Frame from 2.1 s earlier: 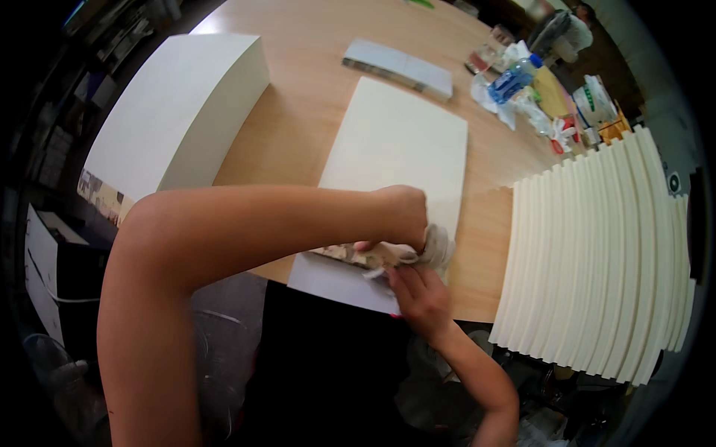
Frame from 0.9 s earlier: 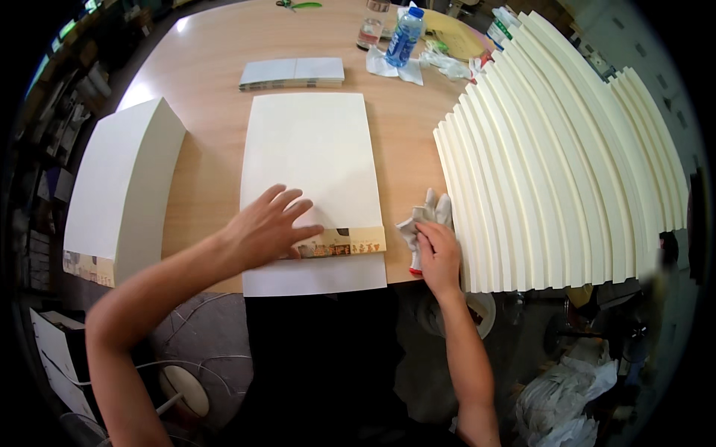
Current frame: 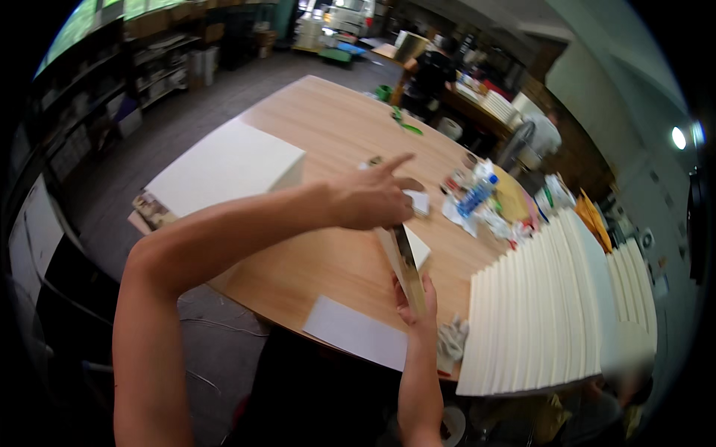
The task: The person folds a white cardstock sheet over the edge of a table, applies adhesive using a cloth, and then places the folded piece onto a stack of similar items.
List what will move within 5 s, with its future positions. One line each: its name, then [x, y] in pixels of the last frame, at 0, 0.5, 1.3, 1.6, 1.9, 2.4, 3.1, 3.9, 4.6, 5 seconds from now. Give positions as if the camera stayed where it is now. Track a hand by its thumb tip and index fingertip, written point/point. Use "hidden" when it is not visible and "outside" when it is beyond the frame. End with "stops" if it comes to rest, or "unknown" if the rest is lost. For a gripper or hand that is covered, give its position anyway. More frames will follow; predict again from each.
cream paper block with printed spine: [405, 255] [241, 180] [231, 190] [227, 180] stops
cream paper block: hidden hidden hidden hidden [609, 297] [609, 327] [610, 297] [439, 262] [389, 275] [384, 273]
left hand: [388, 219]/[383, 222] [159, 223]/[158, 192] [150, 222]/[147, 187] [137, 150]/[147, 133] [487, 237]/[508, 222] [583, 335]/[610, 321] [602, 263]/[607, 247] [407, 215]/[419, 212] [344, 266]/[338, 275] [340, 268]/[332, 277]
right hand: [428, 274]/[404, 272] [282, 175]/[283, 167] [295, 202]/[295, 200] [435, 324]/[440, 316] [429, 340]/[431, 334] [541, 361]/[557, 367] [542, 358]/[559, 365] [477, 309]/[466, 296] [424, 326]/[422, 316] [421, 326]/[422, 316]

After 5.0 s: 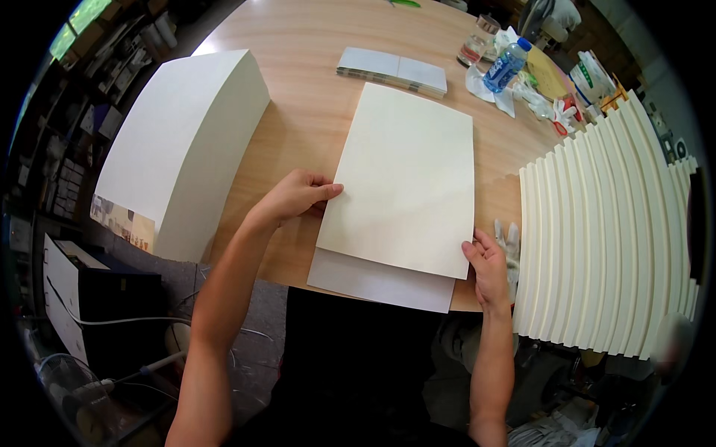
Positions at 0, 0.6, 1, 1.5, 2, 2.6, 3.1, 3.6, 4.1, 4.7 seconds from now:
white work glove with red cuff: [509, 251] [509, 251] [509, 251] [509, 251] [509, 251] [509, 251] [509, 251] [509, 251] [491, 255] [357, 248]
printed paper strip with white back: [380, 283] [380, 283] [380, 283] [380, 283] [384, 281] [389, 283] [393, 254] [399, 258] [394, 256] [406, 259]
left hand: [342, 185]/[337, 197] [311, 265]/[311, 236] [309, 265]/[311, 235] [309, 266]/[310, 236] [396, 310]/[401, 295] [379, 297]/[404, 278] [360, 242]/[346, 231] [390, 246]/[414, 246] [381, 239]/[439, 260] [398, 237]/[438, 258]
right hand: [464, 242]/[463, 226] [463, 247]/[461, 236] [460, 248]/[461, 235] [458, 249]/[461, 234] [488, 271]/[490, 261] [428, 310]/[459, 275] [434, 258]/[448, 261] [449, 254]/[457, 250] [482, 277]/[487, 268] [358, 269]/[357, 263]

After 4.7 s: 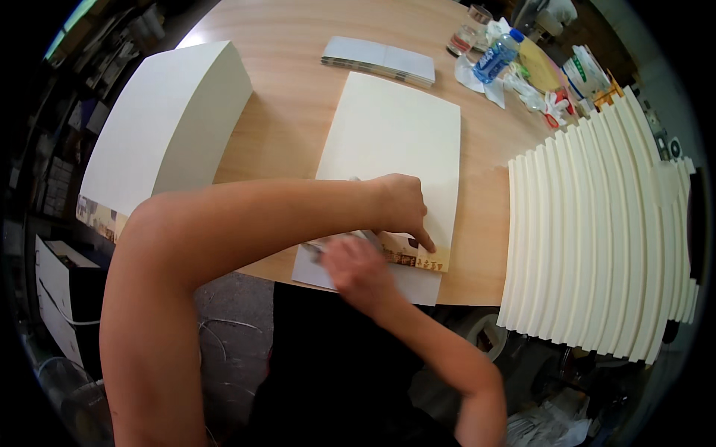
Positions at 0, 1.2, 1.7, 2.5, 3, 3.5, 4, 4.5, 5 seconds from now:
white work glove with red cuff: [341, 242] [492, 241] [497, 245] stops
cream paper block: [392, 162] [407, 166] [393, 140] [146, 141] [141, 128] stops
cream paper block: hidden hidden hidden hidden hidden [683, 290] [684, 292] [681, 233] [493, 147]
printed paper strip with white back: [392, 253] [397, 247] [378, 183] [117, 219] [98, 223] stops
left hand: [384, 230]/[425, 251] [354, 252]/[385, 236] [321, 142]/[328, 137] [109, 216]/[97, 185] [67, 172]/[61, 148] [649, 308]/[667, 304] [658, 279]/[677, 279] unknown
right hand: [342, 263]/[341, 257] [497, 258]/[496, 245] [426, 166]/[398, 163] [186, 98]/[196, 106] [470, 215]/[470, 209] [492, 255]/[500, 248] [601, 333]/[639, 324] [619, 389]/[640, 339] [549, 274]/[539, 215]

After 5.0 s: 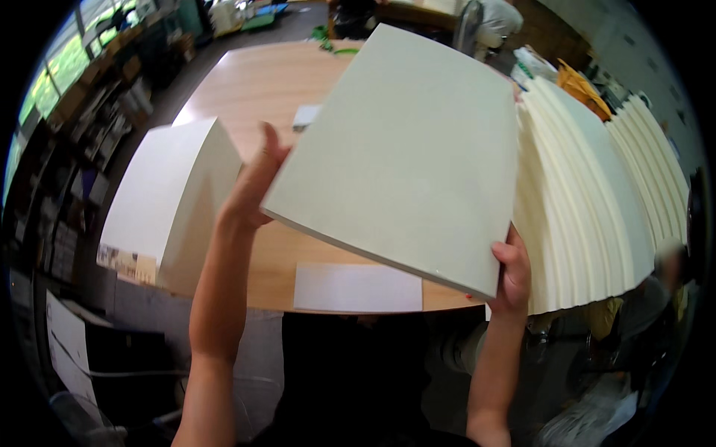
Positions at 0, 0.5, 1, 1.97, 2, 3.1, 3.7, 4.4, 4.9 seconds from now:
white work glove with red cuff: [463, 247] [463, 247] [463, 247] [463, 247] [463, 247] [463, 247] [463, 247] [463, 247] [457, 227]
cream paper block: [408, 162] [361, 206] [358, 208] [361, 209] [362, 208] [360, 208] [360, 208] [361, 205] [359, 199]
printed paper strip with white back: [358, 287] [358, 287] [358, 287] [358, 287] [358, 287] [368, 293] [362, 297] [362, 275] [360, 273]
left hand: [292, 140]/[324, 148] [310, 225]/[313, 235] [302, 230]/[300, 240] [291, 295]/[291, 269] [291, 295]/[291, 269] [327, 302]/[340, 275] [299, 300]/[318, 266] [335, 266]/[319, 260] [353, 257]/[402, 266]
right hand: [497, 246]/[479, 205] [426, 245]/[420, 235] [425, 248]/[419, 235] [417, 260]/[420, 247] [417, 260]/[420, 247] [401, 308]/[408, 270] [409, 300]/[406, 274] [401, 264]/[412, 263] [441, 245]/[446, 230]

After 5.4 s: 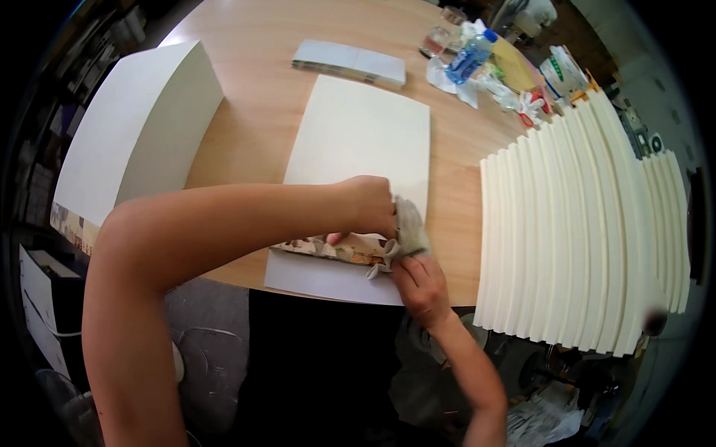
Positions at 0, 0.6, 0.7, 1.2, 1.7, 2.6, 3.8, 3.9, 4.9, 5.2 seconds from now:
white work glove with red cuff: [405, 238] [363, 243] [332, 241] [340, 238] [460, 238] [463, 255] stops
cream paper block: [360, 160] [351, 152] [356, 156] [359, 157] [365, 159] [281, 128] [95, 127] stops
printed paper strip with white back: [341, 248] [322, 242] [364, 248] [360, 245] [349, 240] [250, 193] [68, 230] stops
left hand: [337, 234]/[377, 241] [357, 223]/[396, 241] [357, 223]/[398, 242] [358, 221]/[400, 239] [323, 230]/[392, 213] [185, 164]/[194, 152] [47, 233]/[33, 208] [37, 280]/[25, 248] [590, 285]/[624, 262] [617, 286]/[652, 272]
right hand: [397, 277]/[395, 264] [364, 267]/[363, 259] [315, 262]/[313, 257] [325, 264]/[322, 251] [450, 266]/[451, 253] [349, 144]/[323, 135] [218, 123]/[231, 112] [338, 161]/[347, 150] [374, 266]/[394, 244] [560, 345]/[594, 329]

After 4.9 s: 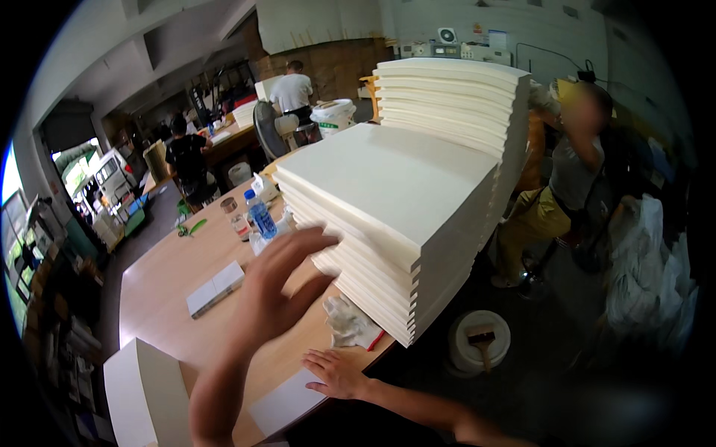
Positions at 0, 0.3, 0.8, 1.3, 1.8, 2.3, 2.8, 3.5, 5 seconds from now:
cream paper block: [389, 179] [404, 175] [404, 173] [406, 151] [239, 280] [255, 344] [254, 349] stops
left hand: [330, 284]/[331, 240] [372, 239]/[390, 181] [366, 220]/[377, 204] [346, 163]/[335, 144] [155, 280]/[156, 265] [231, 377]/[242, 382] [236, 384]/[245, 394] [267, 432]/[250, 415] [314, 413]/[304, 406]
right hand: [308, 383]/[304, 363] [319, 343]/[333, 308] [341, 336]/[378, 319] [347, 327]/[379, 300] [381, 289]/[340, 273] [321, 335]/[308, 333] [320, 343]/[316, 336] [317, 348]/[318, 342] [339, 341]/[341, 348]

